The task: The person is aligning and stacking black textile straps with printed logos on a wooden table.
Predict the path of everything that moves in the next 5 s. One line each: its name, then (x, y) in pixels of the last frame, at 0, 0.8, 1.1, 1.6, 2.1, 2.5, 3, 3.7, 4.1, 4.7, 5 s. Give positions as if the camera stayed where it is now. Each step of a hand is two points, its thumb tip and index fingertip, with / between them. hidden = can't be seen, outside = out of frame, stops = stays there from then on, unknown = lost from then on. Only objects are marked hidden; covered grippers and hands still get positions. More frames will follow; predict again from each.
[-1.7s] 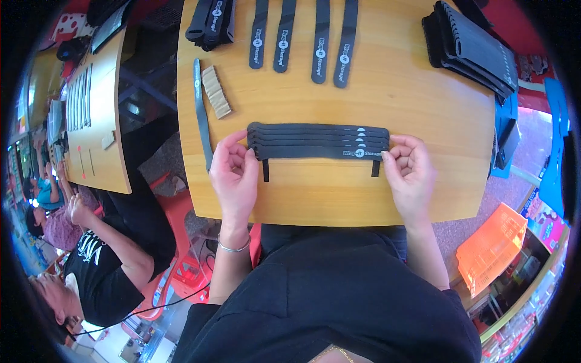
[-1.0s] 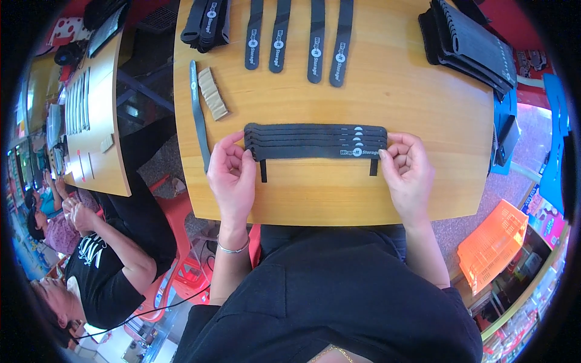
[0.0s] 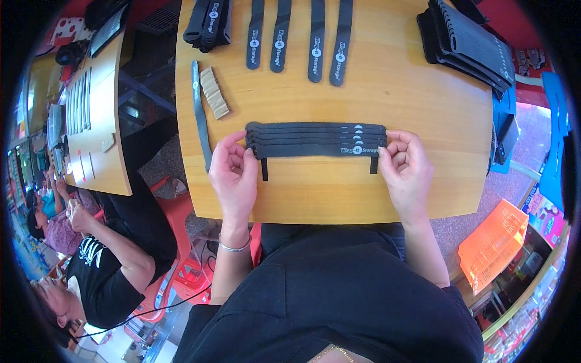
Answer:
black strap with white logo: (344, 35) (344, 35) (344, 35) (344, 35) (344, 35) (344, 35) (344, 35) (344, 35) (356, 19) (354, 48) (367, 42)
black strap with white logo: (318, 33) (318, 33) (318, 33) (318, 33) (318, 33) (318, 33) (318, 33) (318, 33) (318, 33) (348, 75) (350, 83)
left hand: (252, 149)/(247, 132) (251, 148)/(247, 133) (251, 148)/(247, 133) (255, 153)/(245, 141) (312, 177)/(310, 144) (319, 180)/(314, 141) (339, 181)/(336, 137) (347, 56)/(343, 40) (342, 29)/(339, 16) (360, 70)/(357, 57) (350, 68)/(349, 44)
right hand: (384, 149)/(392, 133) (384, 149)/(389, 145) (385, 147)/(391, 144) (386, 138)/(388, 135) (323, 190)/(333, 149) (343, 188)/(358, 146) (353, 185)/(371, 142) (368, 181)/(387, 147) (380, 176)/(396, 154) (370, 125)/(393, 88) (373, 67)/(369, 53)

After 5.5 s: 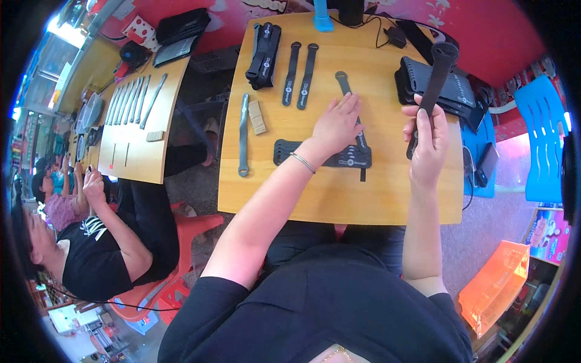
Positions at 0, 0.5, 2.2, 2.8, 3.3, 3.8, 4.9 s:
black strap with white logo: (430, 95) (325, 175) (332, 199) (327, 178) (324, 166) stops
black strap with white logo: (352, 111) (346, 116) (377, 114) stops
left hand: (362, 122)/(361, 101) (358, 131)/(360, 121) (305, 197)/(326, 169) (284, 176)/(286, 167) (277, 167)/(278, 160) stops
right hand: (423, 109)/(417, 96) (360, 184)/(363, 177) (360, 200)/(363, 195) (374, 186)/(369, 178) (378, 175)/(376, 166) (377, 170)/(380, 163) (374, 169)/(379, 165)

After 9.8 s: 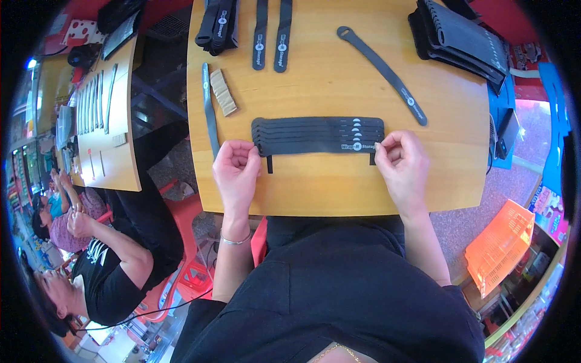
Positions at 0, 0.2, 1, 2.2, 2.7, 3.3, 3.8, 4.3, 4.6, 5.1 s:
black strap with white logo: (387, 73) (387, 73) (387, 73) (387, 73) (387, 73) (387, 73) (385, 72) (367, 70) (335, 153) (322, 168)
left hand: (258, 146)/(254, 145) (258, 145)/(254, 144) (266, 152)/(257, 147) (344, 177)/(338, 136) (333, 179)/(323, 133) (314, 180)/(295, 130) (326, 175)/(328, 143) (357, 166)/(358, 124) (313, 145)/(306, 115) (268, 169)/(268, 161)
right hand: (381, 145)/(390, 144) (381, 144)/(390, 143) (383, 140)/(390, 139) (355, 177)/(359, 147) (360, 179)/(367, 142) (363, 180)/(379, 138) (412, 104)/(424, 87) (407, 97)/(412, 91) (394, 167)/(394, 162) (384, 174)/(385, 161)

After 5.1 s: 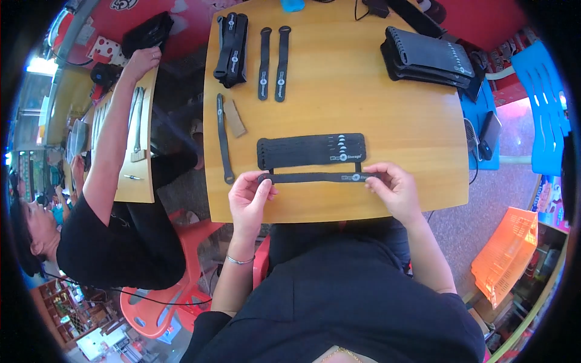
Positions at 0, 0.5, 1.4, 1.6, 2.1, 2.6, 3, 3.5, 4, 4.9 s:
black strap with white logo: (316, 177) (318, 171) (313, 165) stops
left hand: (270, 179)/(270, 173) (264, 176)/(266, 170) (264, 168)/(259, 162) stops
right hand: (370, 180)/(370, 169) (375, 166)/(374, 160) (371, 162)/(375, 151) (370, 162)/(375, 154) (371, 161)/(377, 154) (369, 161)/(375, 156) stops

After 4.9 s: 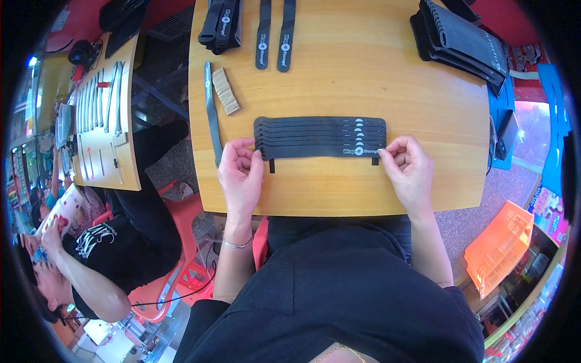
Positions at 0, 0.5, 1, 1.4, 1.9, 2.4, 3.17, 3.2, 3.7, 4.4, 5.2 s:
left hand: (260, 150)/(255, 140) (260, 150)/(255, 140) (260, 150)/(255, 140) (260, 151)/(255, 141) (261, 150)/(256, 140) (263, 152)/(256, 144) (358, 205)/(349, 150) (360, 205)/(350, 150) unknown
right hand: (384, 149)/(392, 149) (385, 150)/(392, 149) (384, 149)/(392, 150) (383, 150)/(391, 150) (385, 150)/(393, 149) (384, 149)/(393, 149) (383, 149)/(391, 148) (382, 149)/(391, 148) (383, 147)/(392, 146) (389, 148)/(395, 143) (358, 184)/(372, 135)

